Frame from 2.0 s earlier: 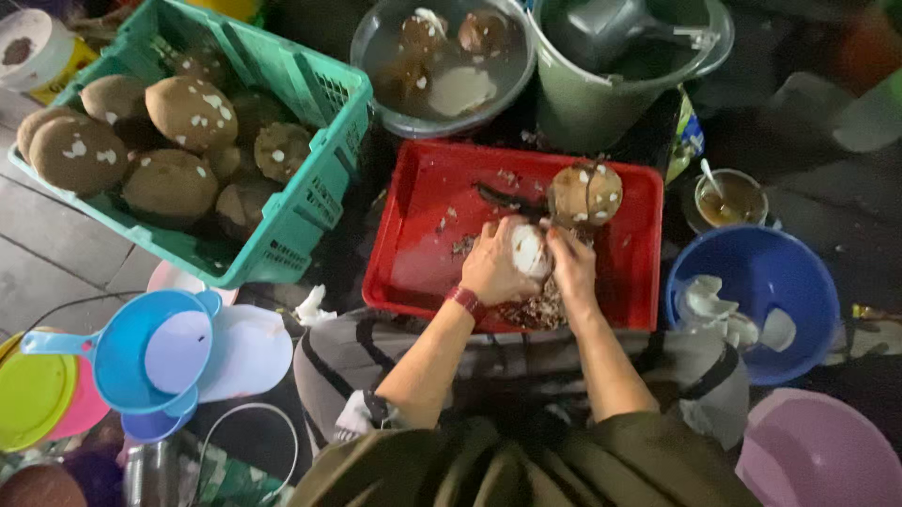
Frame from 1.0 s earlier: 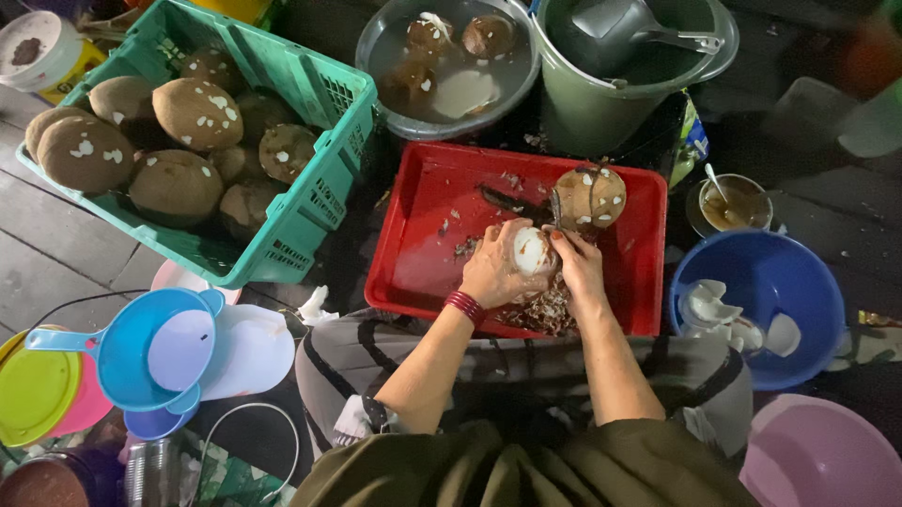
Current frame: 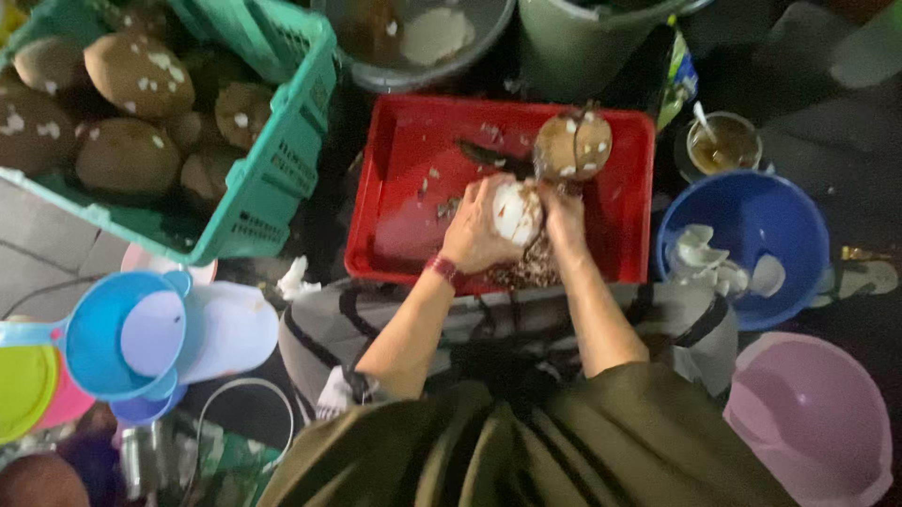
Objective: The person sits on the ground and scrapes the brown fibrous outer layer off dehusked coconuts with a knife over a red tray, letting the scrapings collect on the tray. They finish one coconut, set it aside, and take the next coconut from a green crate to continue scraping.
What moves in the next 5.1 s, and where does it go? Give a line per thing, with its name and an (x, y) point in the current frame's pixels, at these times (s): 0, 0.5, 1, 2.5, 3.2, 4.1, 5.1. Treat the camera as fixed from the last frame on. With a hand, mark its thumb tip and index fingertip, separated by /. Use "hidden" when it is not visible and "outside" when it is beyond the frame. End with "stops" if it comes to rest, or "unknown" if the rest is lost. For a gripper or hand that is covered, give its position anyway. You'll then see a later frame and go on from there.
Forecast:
right hand: (535, 185)/(524, 181) (550, 186)/(536, 183) (527, 191)/(540, 176) (553, 183)/(543, 178) (536, 190)/(531, 180) (538, 182)/(531, 177) (532, 192)/(524, 186)

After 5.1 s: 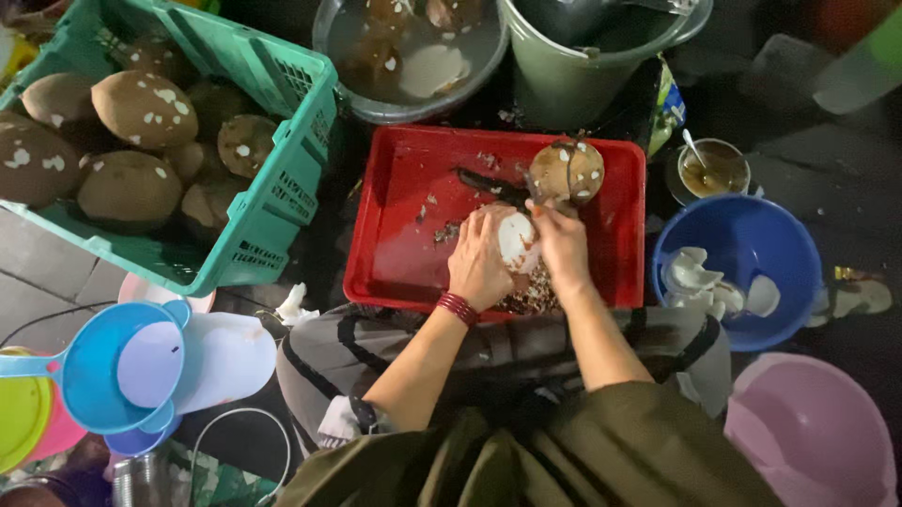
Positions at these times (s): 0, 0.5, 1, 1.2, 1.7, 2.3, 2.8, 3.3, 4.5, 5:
small scraping knife: (534, 196) (493, 215) (538, 199) (504, 215) (532, 194) (517, 196) (508, 204) (540, 191) hidden (542, 195)
left hand: (520, 271)/(506, 212) (525, 259)/(508, 203) (519, 271)/(487, 209) (522, 253)/(512, 198) (514, 273)/(505, 210) (519, 275)/(502, 201) (527, 266)/(510, 205) (521, 280)/(502, 213) (524, 268)/(506, 202) (523, 280)/(496, 208)

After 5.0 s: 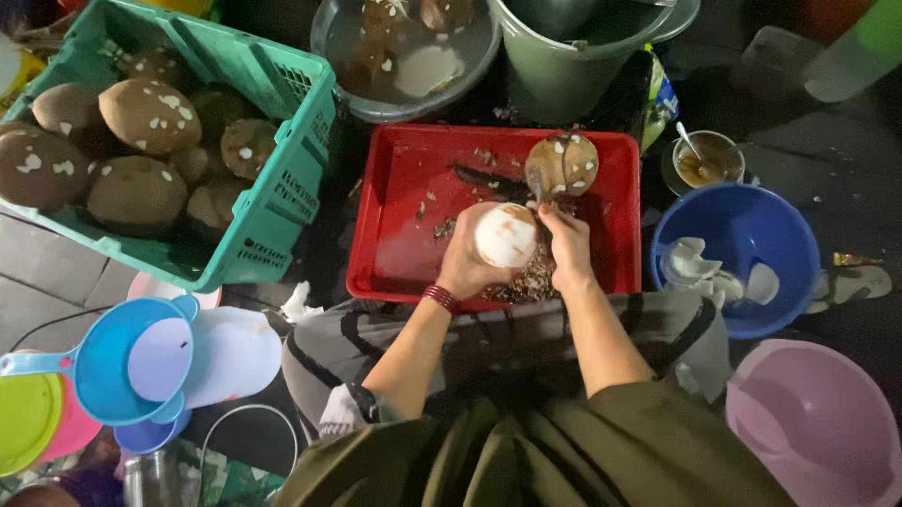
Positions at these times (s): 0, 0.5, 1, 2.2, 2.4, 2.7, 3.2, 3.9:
small scraping knife: (538, 189) (520, 199) (532, 191) (531, 186) stops
left hand: (522, 271)/(493, 201) (525, 253)/(513, 196) (520, 261)/(519, 205) stops
right hand: (542, 206)/(532, 202) (524, 214)/(522, 207) (530, 211)/(523, 211) (538, 208)/(530, 206) stops

